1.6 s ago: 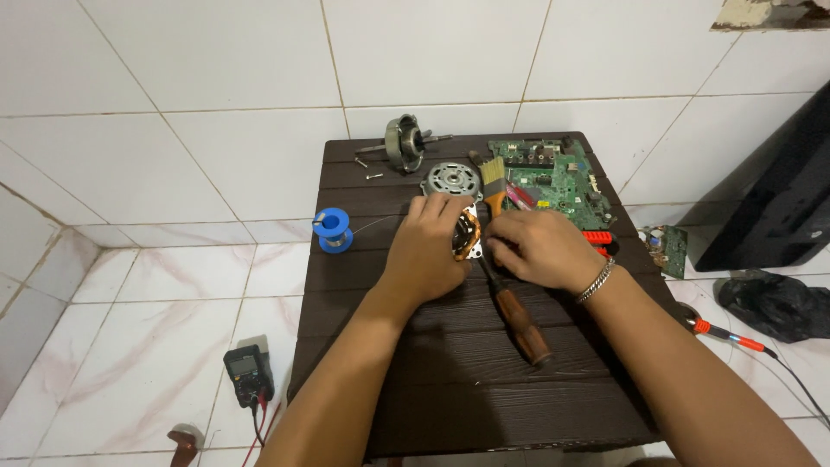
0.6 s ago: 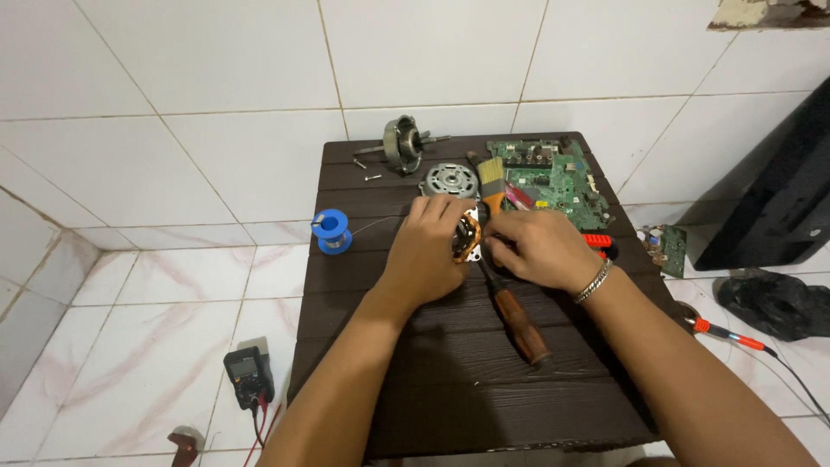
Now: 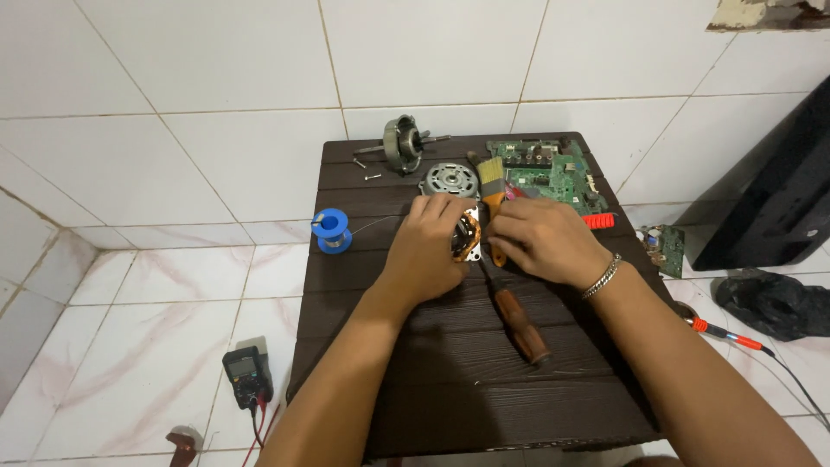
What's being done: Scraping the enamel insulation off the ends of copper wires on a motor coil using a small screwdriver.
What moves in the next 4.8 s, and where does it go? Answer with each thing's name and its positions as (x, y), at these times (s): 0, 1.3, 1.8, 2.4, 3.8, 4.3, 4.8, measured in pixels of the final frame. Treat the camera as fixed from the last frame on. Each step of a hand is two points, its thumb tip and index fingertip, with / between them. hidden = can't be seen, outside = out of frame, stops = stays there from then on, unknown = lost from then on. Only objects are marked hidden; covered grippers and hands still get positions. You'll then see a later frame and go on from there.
copper-wound motor stator coil: (464, 235) (462, 232) (462, 230) (462, 230) (451, 220) stops
red utility knife: (591, 222) (588, 222) (590, 225) (587, 230) (592, 233) (587, 233) (585, 239)
left hand: (455, 263)/(474, 205) (456, 262)/(472, 203) (454, 261)/(473, 203) (454, 260)/(467, 201) (479, 250)/(440, 185) (470, 263)/(449, 188) (460, 264)/(451, 199)

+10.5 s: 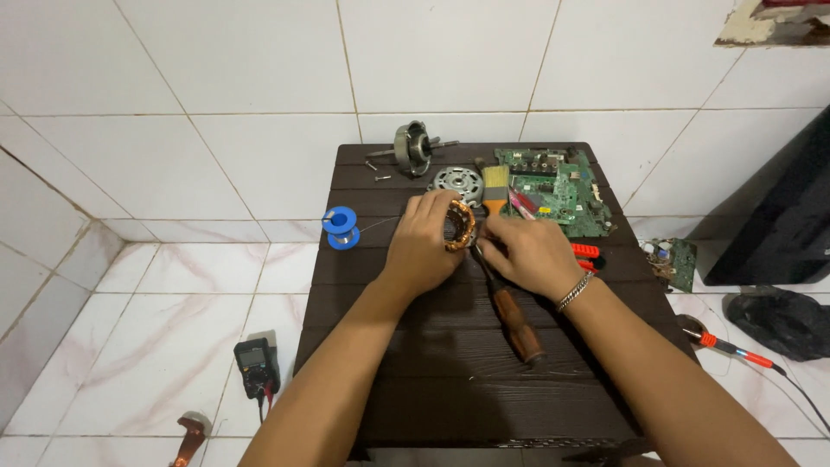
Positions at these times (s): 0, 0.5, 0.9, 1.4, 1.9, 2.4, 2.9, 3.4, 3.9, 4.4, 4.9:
red utility knife: (581, 250) (581, 249) (583, 251) (581, 248) (589, 248) (597, 249) (597, 255) (597, 262) stops
right hand: (483, 241)/(497, 237) (483, 243)/(496, 236) (482, 244)/(496, 237) (485, 243)/(497, 238) (546, 192)/(551, 183) (500, 222)/(503, 219) (534, 202)/(532, 195) (531, 210)/(538, 193) (533, 199)/(541, 178) (505, 217)/(520, 194) (505, 219)/(516, 195)

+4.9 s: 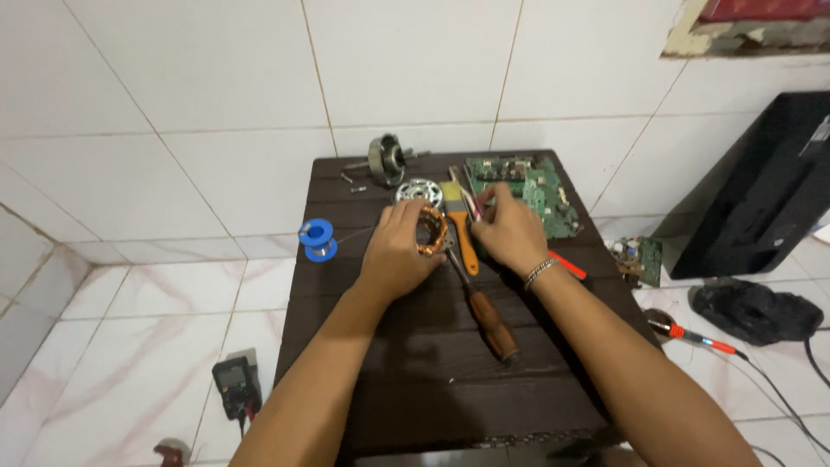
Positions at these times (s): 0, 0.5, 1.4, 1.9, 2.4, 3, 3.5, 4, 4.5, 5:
copper-wound motor stator coil: (431, 231) (432, 234) (434, 241) (430, 237) (432, 236) (378, 207) (387, 207) (380, 210) (394, 212) (381, 206)
pink and white toothbrush: (472, 206) (469, 202) (474, 215) (454, 218) (459, 192) (419, 221) (411, 226) (414, 233) (431, 220) (436, 214)
left hand: (448, 261)/(429, 207) (443, 267)/(431, 209) (439, 268)/(433, 217) (441, 265)/(427, 208) (442, 274)/(430, 214) (413, 221)/(366, 182) (416, 218)/(371, 181) (407, 218)/(362, 182) (427, 222)/(384, 183) (421, 215)/(381, 181)
right hand: (475, 228)/(485, 204) (480, 219)/(477, 214) (472, 234)/(473, 220) (468, 231)/(474, 218) (465, 215)/(471, 210) (443, 243)/(432, 204) (437, 249)/(425, 217) (434, 259)/(426, 228) (459, 242)/(445, 206) (459, 232)/(442, 197)

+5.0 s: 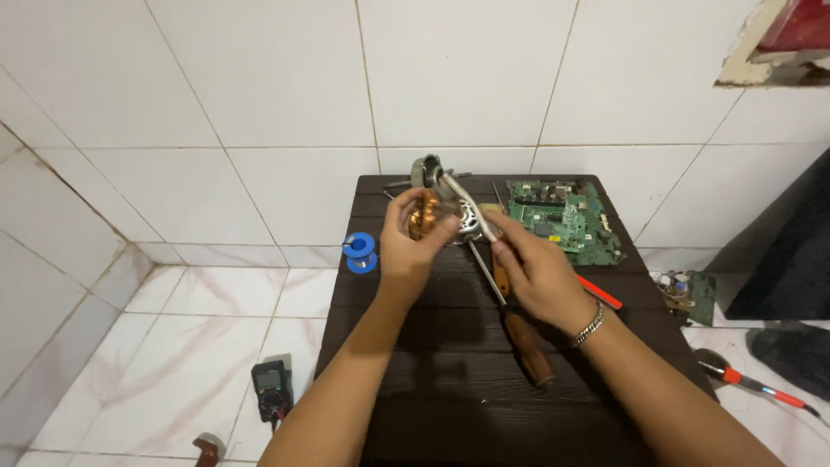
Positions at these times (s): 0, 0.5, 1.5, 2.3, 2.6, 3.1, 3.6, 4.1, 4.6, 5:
copper-wound motor stator coil: (425, 215) (436, 222) (449, 247) (445, 234) (438, 225) (418, 214) (437, 227) (454, 243) (456, 248) (462, 258)
pink and white toothbrush: (482, 223) (472, 212) (485, 225) (530, 194) (534, 205) (549, 219) stops
left hand: (465, 225)/(426, 191) (397, 188)/(434, 197) (422, 197)/(463, 225) (411, 193)/(456, 215) (406, 190)/(445, 206) (384, 191)/(420, 199) (412, 193)/(432, 200) (455, 208)/(448, 216) (466, 215)/(458, 221) (474, 229)/(466, 234)
right hand: (502, 244)/(486, 209) (497, 244)/(483, 213) (514, 230)/(493, 216) (552, 212)/(550, 185) (560, 217)/(549, 196) (524, 252)/(532, 247) (499, 244)/(497, 234) (492, 253)/(489, 246) (494, 255)/(492, 248) (498, 247)/(497, 241)

